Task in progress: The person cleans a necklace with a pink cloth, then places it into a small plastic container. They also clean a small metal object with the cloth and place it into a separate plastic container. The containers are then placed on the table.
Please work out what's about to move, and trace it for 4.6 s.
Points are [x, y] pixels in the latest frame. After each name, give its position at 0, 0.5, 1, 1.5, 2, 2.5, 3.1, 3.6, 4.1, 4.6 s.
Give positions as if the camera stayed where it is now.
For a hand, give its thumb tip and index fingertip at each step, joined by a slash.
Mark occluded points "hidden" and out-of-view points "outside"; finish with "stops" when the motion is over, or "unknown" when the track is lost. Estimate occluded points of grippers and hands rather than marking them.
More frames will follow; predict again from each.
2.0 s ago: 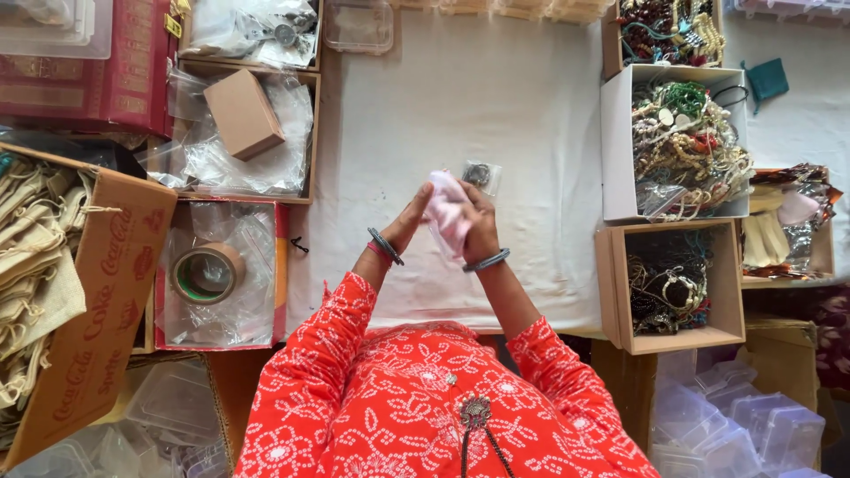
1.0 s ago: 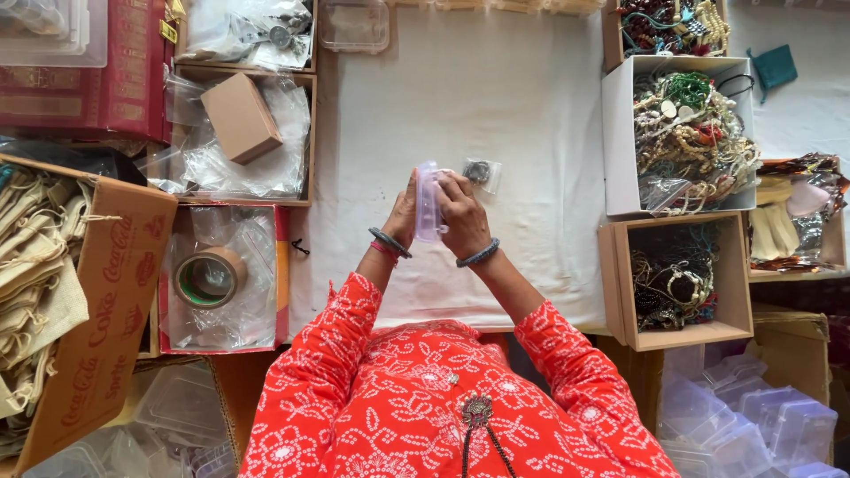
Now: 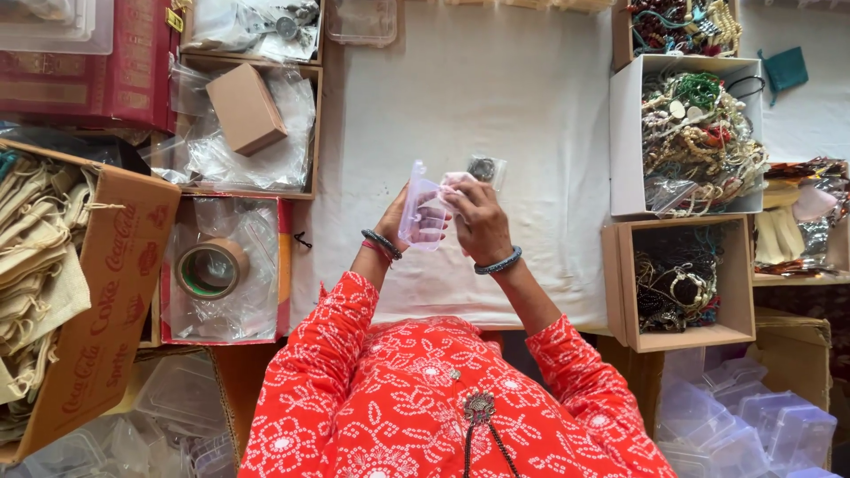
pink cloth: [453, 190] [443, 261] [454, 196] [450, 193] [465, 230] [463, 208] [470, 220] [472, 232] [479, 220] [457, 216]
small clear lilac hinged plastic container: [422, 210] [442, 216] [440, 214] [439, 215] [427, 208] [439, 214] [438, 207] [429, 200] [449, 199] [447, 187]
left hand: [408, 176]/[441, 193] [425, 179]/[438, 184] [429, 177]/[454, 186] [427, 180]/[456, 186] [434, 193]/[436, 184] [449, 225]/[448, 200] [441, 207]/[439, 185] [407, 185]/[404, 170] [430, 202]/[431, 194] [430, 196]/[428, 198]
right hand: [458, 211]/[446, 194] [433, 245]/[423, 235] [445, 221]/[443, 194] [444, 211]/[435, 191] [459, 244]/[458, 227] [460, 212]/[455, 199] [485, 208]/[472, 182] [474, 228]/[476, 202] [482, 205]/[485, 188] [458, 227]/[461, 200]

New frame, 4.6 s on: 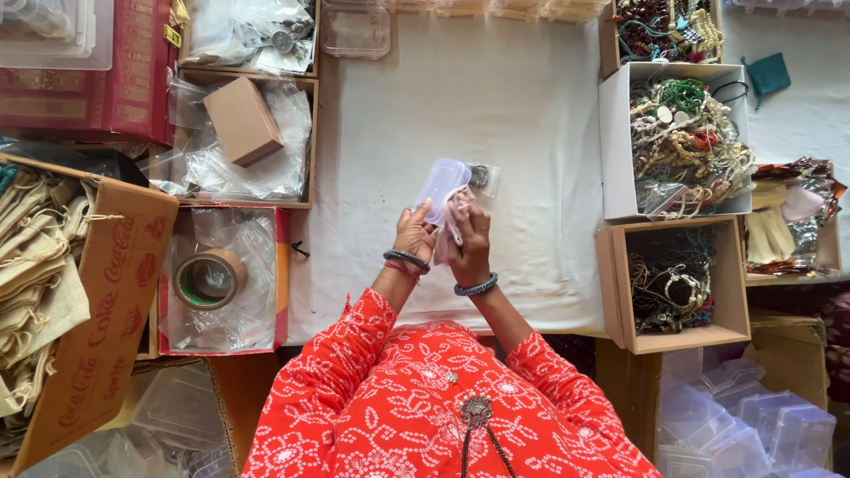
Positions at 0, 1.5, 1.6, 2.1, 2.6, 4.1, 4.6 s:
pink cloth: [453, 219] [495, 234] [487, 232] [470, 246] [462, 239] [472, 180] [447, 183]
small clear lilac hinged plastic container: [442, 191] [450, 219] [453, 230] [445, 230] [437, 224] [442, 194] [440, 178]
left hand: [426, 200]/[424, 202] [425, 224]/[433, 202] [421, 218]/[428, 215] [425, 225]/[424, 210] [422, 192]/[424, 186] [410, 177]/[432, 172] [415, 179]/[439, 172]
right hand: [454, 229]/[456, 203] [502, 231]/[500, 213] [493, 228]/[490, 210] [467, 221]/[471, 215] [467, 220]/[478, 204] [472, 201]/[476, 176] [449, 195]/[448, 167]

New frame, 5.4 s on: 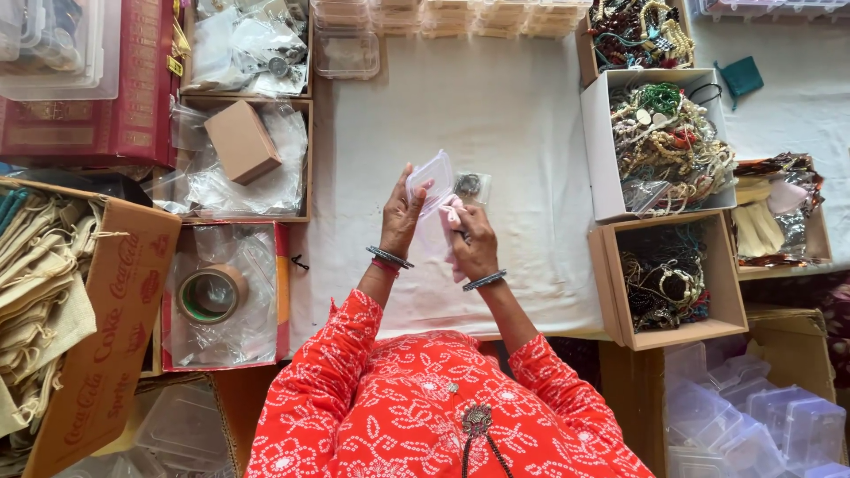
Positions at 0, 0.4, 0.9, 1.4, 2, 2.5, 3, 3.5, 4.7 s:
pink cloth: [452, 220] [430, 240] [443, 226] [448, 225] [450, 220] [442, 225] [438, 252] [479, 217] [456, 235]
small clear lilac hinged plastic container: [432, 206] [430, 199] [438, 186] [458, 192] [437, 187] [445, 187] [438, 193] [427, 204] [449, 206]
left hand: [419, 188]/[412, 164] [412, 188]/[429, 180] [423, 184]/[438, 167] [450, 188]/[455, 184] [417, 178]/[436, 167] [439, 180]/[442, 182] [424, 182]/[437, 178] [390, 180]/[416, 182] [416, 182]/[439, 184]
right hand: [457, 224]/[455, 203] [431, 245]/[421, 224] [443, 220]/[439, 198] [441, 230]/[437, 212] [448, 223]/[443, 198] [442, 233]/[433, 209] [438, 252]/[424, 239] [477, 221]/[473, 189] [459, 232]/[448, 213]

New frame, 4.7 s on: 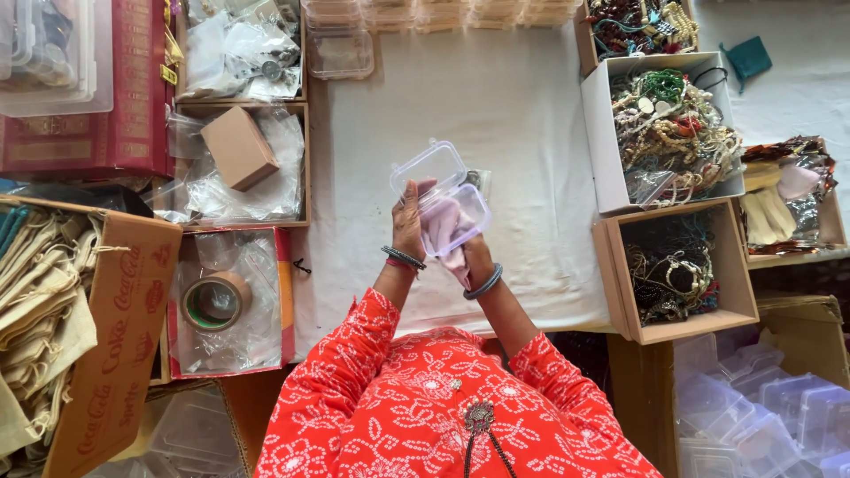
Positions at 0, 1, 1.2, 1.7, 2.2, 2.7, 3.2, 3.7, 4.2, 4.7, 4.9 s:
pink cloth: [449, 236] [546, 245] stops
small clear lilac hinged plastic container: [444, 206] [422, 205] [422, 207] [435, 207] [443, 206] [442, 209] [442, 209] [442, 208] [445, 216] stops
dark metal ornament in a small clear bag: [474, 179] [474, 179] [474, 179] [473, 188] [451, 212] [442, 222] stops
left hand: [409, 183]/[433, 184] [414, 221]/[394, 202] [404, 227]/[392, 206] [428, 234]/[410, 205] [434, 234]/[418, 207] [434, 236]/[419, 209] [433, 237]/[420, 211] [434, 236]/[407, 204] [413, 229]/[405, 204] [423, 228]/[411, 207] [422, 229]/[413, 205]
right hand: [455, 231]/[443, 212] [453, 215]/[452, 208] [457, 211]/[460, 204] [473, 193]/[487, 185] [464, 206]/[461, 204] [456, 223]/[460, 211] [447, 235]/[441, 224] [466, 176]/[473, 161] [463, 221]/[464, 203] stops

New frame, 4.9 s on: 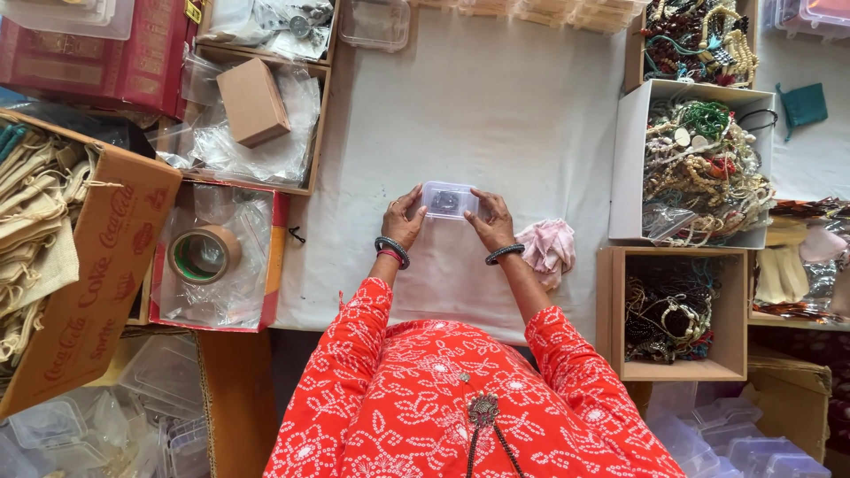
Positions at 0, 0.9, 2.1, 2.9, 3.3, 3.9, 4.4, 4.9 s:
small clear lilac hinged plastic container: [449, 200] [450, 199] [450, 202] [450, 201] [452, 200] [476, 191] [551, 20] outside
dark metal ornament in a small clear bag: [446, 202] [446, 200] [446, 203] [446, 202] [448, 202] [472, 193] [546, 17] outside
left hand: [426, 209]/[421, 182] [433, 228]/[428, 184] [431, 225]/[429, 185] [423, 220]/[429, 185] [420, 213]/[411, 194] [426, 200]/[415, 186] stops
right hand: [464, 214]/[471, 188] [465, 211]/[478, 191] [463, 213]/[476, 194] [465, 212]/[479, 192] [470, 211]/[481, 191] [497, 205]/[504, 194] [573, 37]/[584, 25] outside

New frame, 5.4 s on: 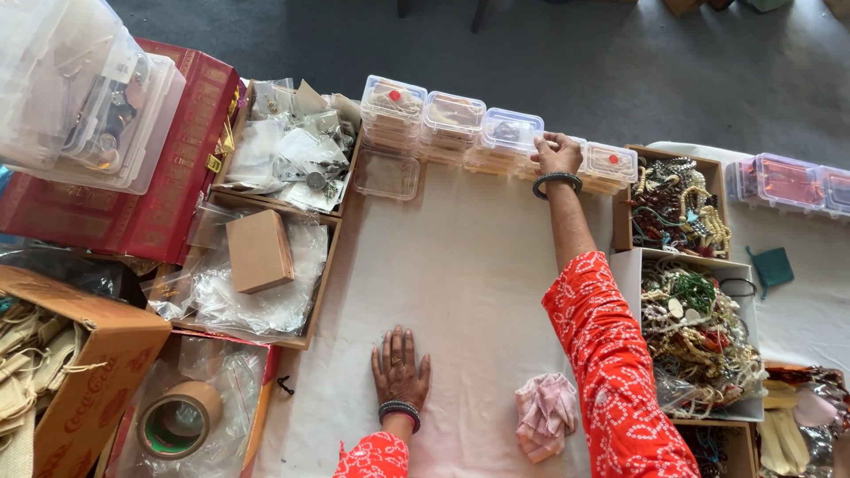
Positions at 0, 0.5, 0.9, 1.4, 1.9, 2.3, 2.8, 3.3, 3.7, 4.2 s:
left hand: [426, 356]/[407, 329] [428, 359]/[410, 332] [434, 366]/[415, 340] [443, 381]/[451, 380] stops
right hand: [538, 140]/[544, 137] [556, 297]/[560, 289] [540, 440]/[555, 407] [570, 448]/[576, 432] outside outside outside outside outside outside

